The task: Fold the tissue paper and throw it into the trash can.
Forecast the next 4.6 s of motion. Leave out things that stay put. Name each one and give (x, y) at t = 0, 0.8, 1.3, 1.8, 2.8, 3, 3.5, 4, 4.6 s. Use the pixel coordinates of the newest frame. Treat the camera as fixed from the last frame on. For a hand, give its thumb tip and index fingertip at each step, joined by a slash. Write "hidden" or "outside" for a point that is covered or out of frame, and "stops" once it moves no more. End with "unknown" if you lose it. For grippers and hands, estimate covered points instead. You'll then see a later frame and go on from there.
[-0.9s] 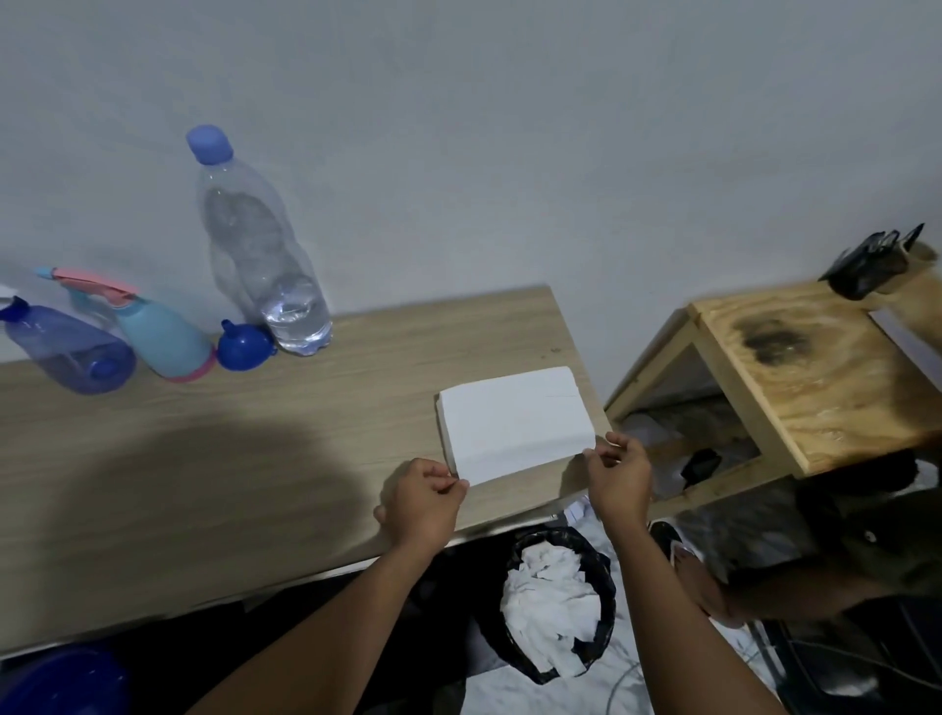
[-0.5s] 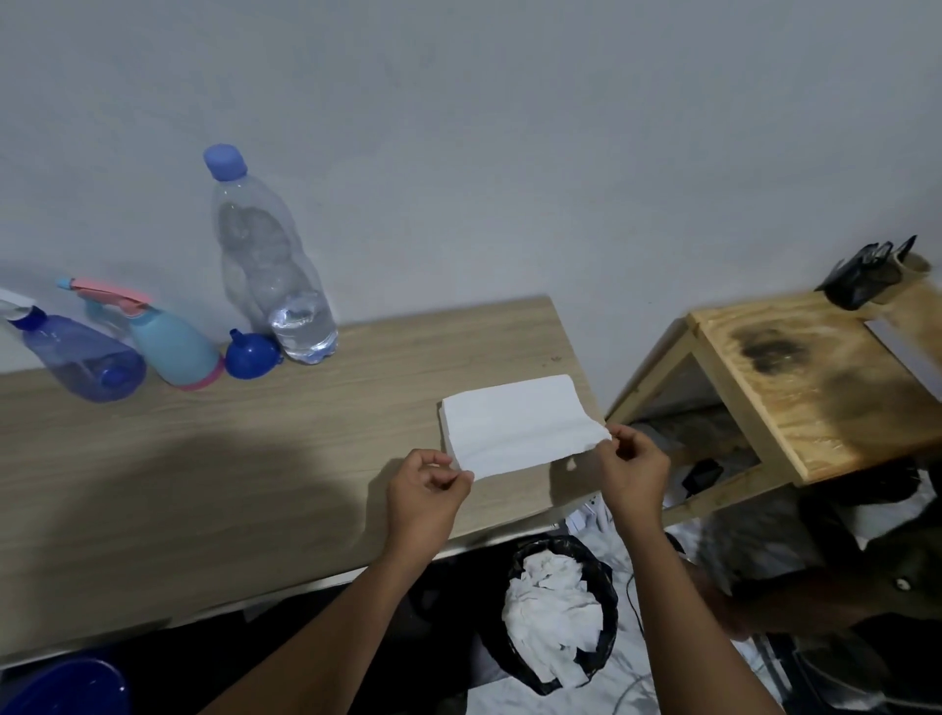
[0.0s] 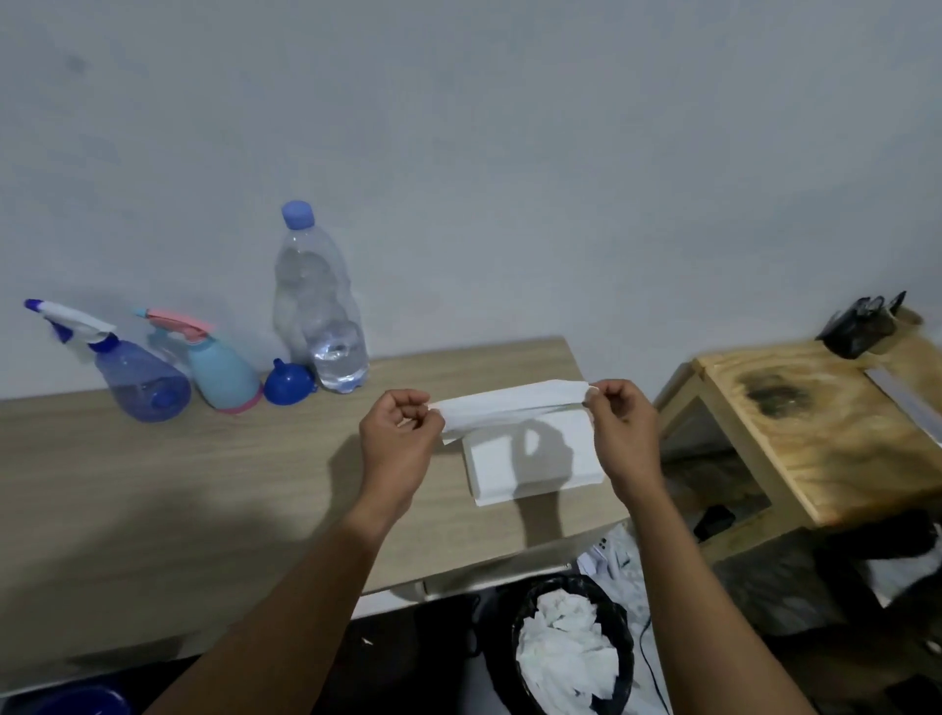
white tissue sheet: (509, 405) (130, 537) (54, 506) (48, 523) (22, 490) (40, 495) (45, 505) (95, 491) (170, 477)
left hand: (434, 417)/(428, 399) (66, 549)/(69, 503) outside outside outside outside (12, 504)/(30, 471) (61, 496)/(84, 462) (146, 479)/(156, 449)
right hand: (593, 390)/(590, 394) (224, 458)/(222, 455) (133, 497)/(170, 459) (159, 478)/(135, 480) (125, 446)/(110, 429) (144, 458)/(139, 441) (86, 454)/(90, 430) (91, 500)/(131, 453) (169, 481)/(199, 437)

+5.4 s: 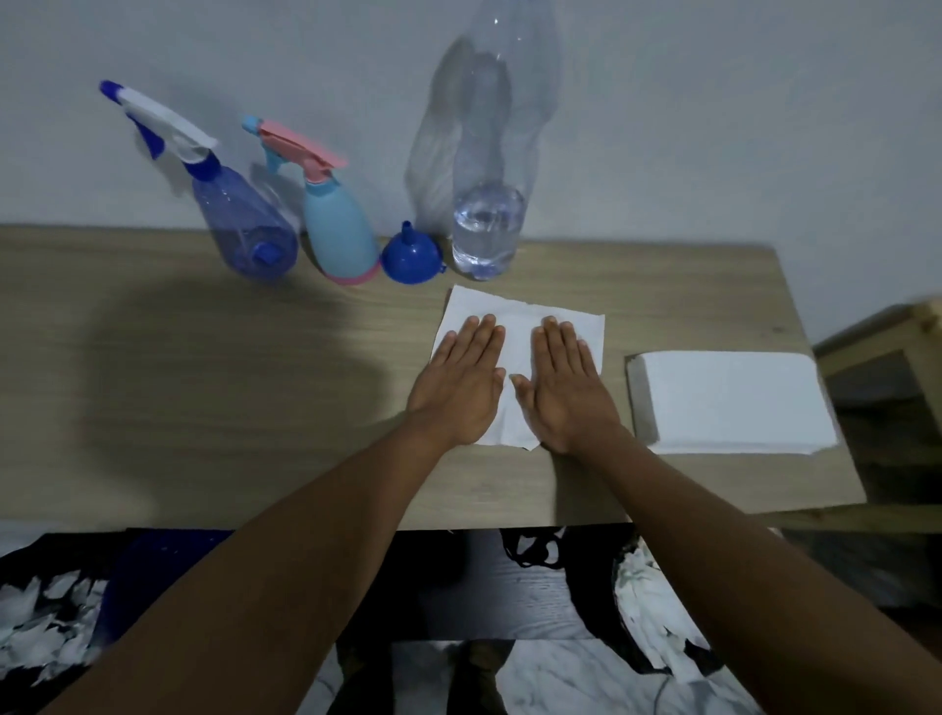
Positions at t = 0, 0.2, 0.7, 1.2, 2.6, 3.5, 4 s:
white tissue sheet: (514, 364) (533, 395) (514, 452) (351, 432) (104, 469) (236, 461) (582, 557)
left hand: (498, 367)/(494, 324) (518, 397)/(513, 351) (490, 458)/(484, 409) (324, 437)/(324, 390) (68, 478)/(82, 426) (168, 447)/(146, 441) (521, 549)/(533, 546)
right hand: (519, 374)/(542, 331) (538, 404)/(560, 357) (518, 467)/(540, 412) (351, 440)/(381, 386) (108, 469)/(141, 407) (322, 422)/(323, 406) (662, 537)/(655, 544)

